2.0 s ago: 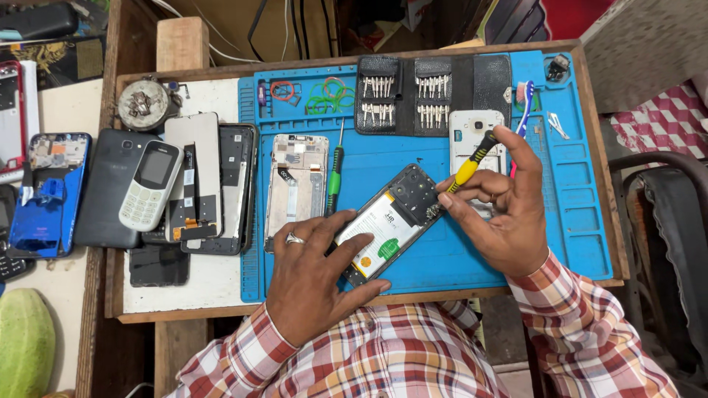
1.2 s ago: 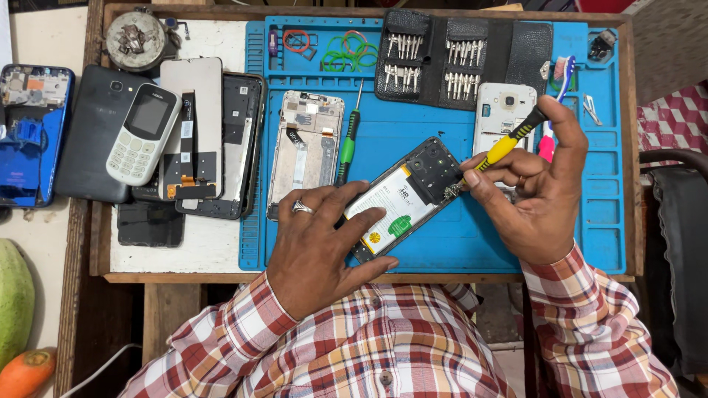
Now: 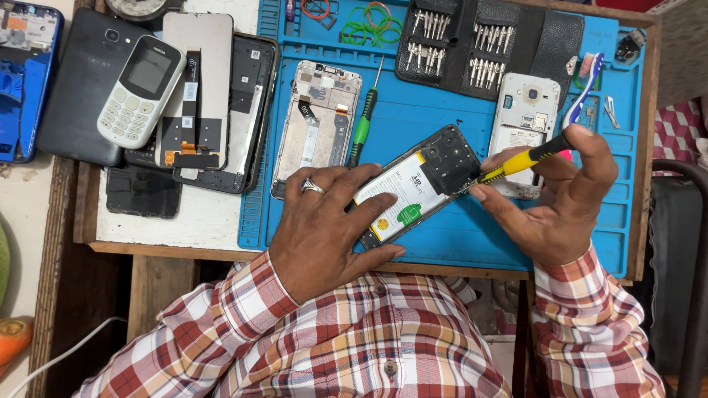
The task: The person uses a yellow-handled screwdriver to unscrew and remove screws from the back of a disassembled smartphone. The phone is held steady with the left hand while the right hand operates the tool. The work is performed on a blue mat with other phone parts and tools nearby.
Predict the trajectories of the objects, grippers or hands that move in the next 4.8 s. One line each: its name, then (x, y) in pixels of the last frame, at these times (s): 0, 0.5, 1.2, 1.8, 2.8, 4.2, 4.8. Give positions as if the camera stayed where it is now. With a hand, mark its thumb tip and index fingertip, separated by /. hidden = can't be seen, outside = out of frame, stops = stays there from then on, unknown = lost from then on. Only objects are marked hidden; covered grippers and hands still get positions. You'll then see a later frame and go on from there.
right hand: (478, 187)/(564, 126) (492, 182)/(574, 137) (490, 181)/(569, 130) (486, 185)/(569, 125) (482, 187)/(568, 139) stops

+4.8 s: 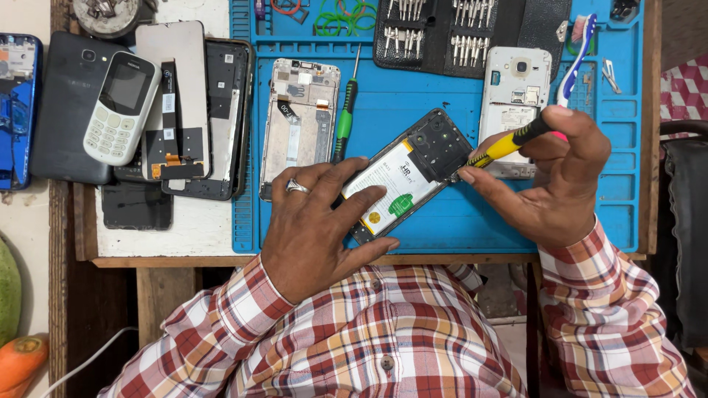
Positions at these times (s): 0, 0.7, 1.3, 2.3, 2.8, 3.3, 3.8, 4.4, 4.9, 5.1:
right hand: (470, 173)/(546, 115) (474, 162)/(557, 100) (474, 161)/(553, 99) (472, 164)/(555, 106) (470, 167)/(541, 106) (460, 173)/(531, 109) (463, 173)/(534, 111) (460, 171)/(534, 108) (468, 173)/(526, 111) (468, 170)/(534, 106)

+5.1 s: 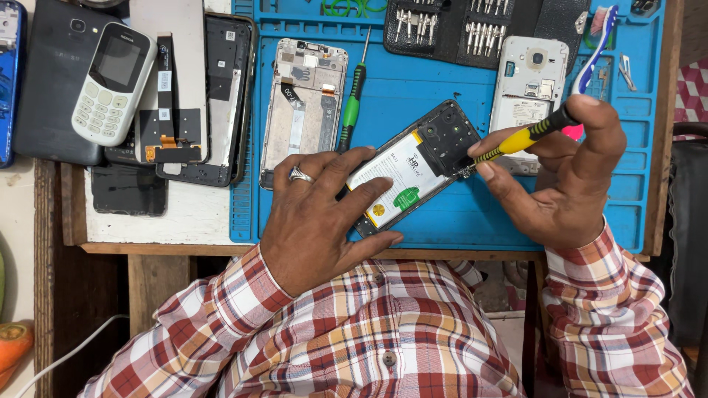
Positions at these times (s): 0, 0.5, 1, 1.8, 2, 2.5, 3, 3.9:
yellow and black screwdriver: (515, 142) (522, 133) (523, 127) (527, 125) (528, 125) (531, 124) (527, 134) (527, 144)
opened black smartphone with white battery: (410, 169) (410, 168) (411, 167) (411, 168) (412, 169) (411, 169) (407, 171) (402, 183)
right hand: (484, 163)/(568, 98) (488, 155)/(585, 88) (489, 156)/(578, 86) (491, 152)/(585, 79) (492, 151)/(585, 80) (496, 157)/(590, 78) (505, 151)/(592, 69) (515, 154)/(573, 81)

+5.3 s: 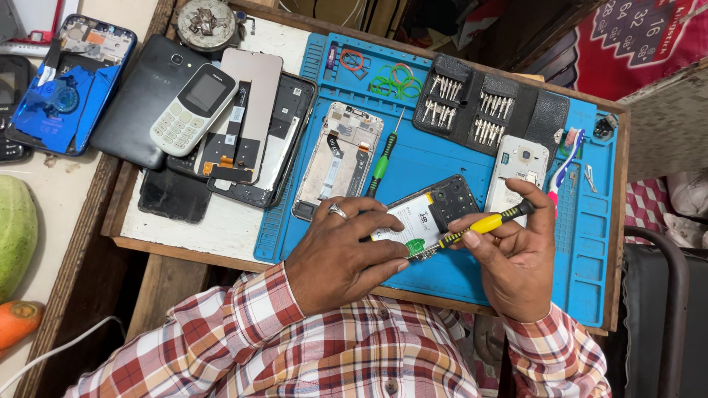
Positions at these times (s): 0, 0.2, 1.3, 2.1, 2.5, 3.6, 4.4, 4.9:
yellow and black screwdriver: (479, 227) (479, 226) (470, 232) (488, 232) (480, 242) (553, 214) (563, 205) (556, 212)
opened black smartphone with white battery: (415, 222) (414, 221) (416, 220) (414, 228) (415, 243) (439, 236) (439, 231) (437, 230)
left hand: (402, 271)/(401, 257) (401, 270)/(399, 257) (397, 265)/(395, 254) (395, 277)/(392, 260) (399, 295)/(391, 275) (421, 289)/(414, 235) (419, 284)/(414, 232) (418, 285)/(411, 234)
right hand: (471, 235)/(510, 183) (471, 233)/(511, 183) (460, 239)/(498, 189) (483, 236)/(535, 187) (470, 250)/(516, 206) (533, 219)/(603, 201) (544, 211)/(614, 193) (531, 212)/(604, 199)

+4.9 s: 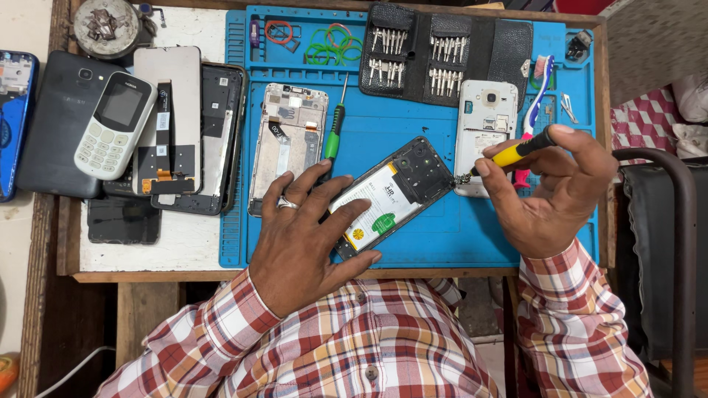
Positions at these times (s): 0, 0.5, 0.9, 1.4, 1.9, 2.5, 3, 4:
right hand: (486, 159)/(554, 132) (481, 162)/(550, 128) (480, 165)/(542, 130) (478, 170)/(529, 129) (477, 164)/(550, 122) (475, 164)/(551, 125) (475, 163)/(548, 116) (477, 169)/(544, 117)

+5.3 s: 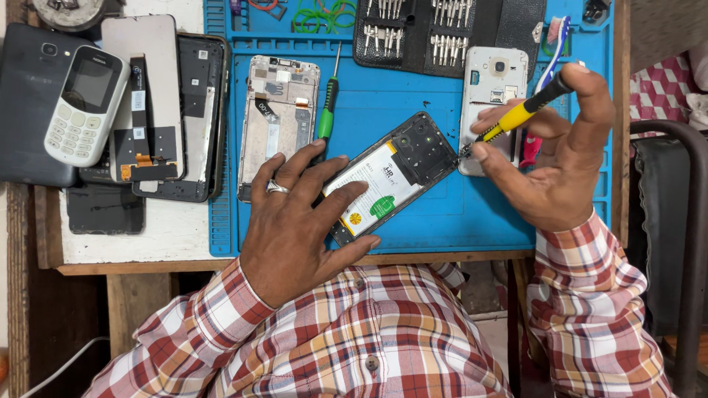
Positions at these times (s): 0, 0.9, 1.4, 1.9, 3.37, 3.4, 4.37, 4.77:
yellow and black screwdriver: (514, 117) (528, 109) (526, 109) (541, 106) (537, 113) (536, 113) (518, 117) (516, 120)
opened black smartphone with white battery: (388, 177) (388, 177) (389, 178) (383, 191) (383, 179) stops
right hand: (478, 146)/(563, 72) (496, 139)/(589, 63) (496, 138)/(588, 66) (508, 136)/(614, 67) (502, 140)/(601, 61) (500, 140)/(600, 61) (483, 143)/(585, 70) (481, 145)/(574, 74)

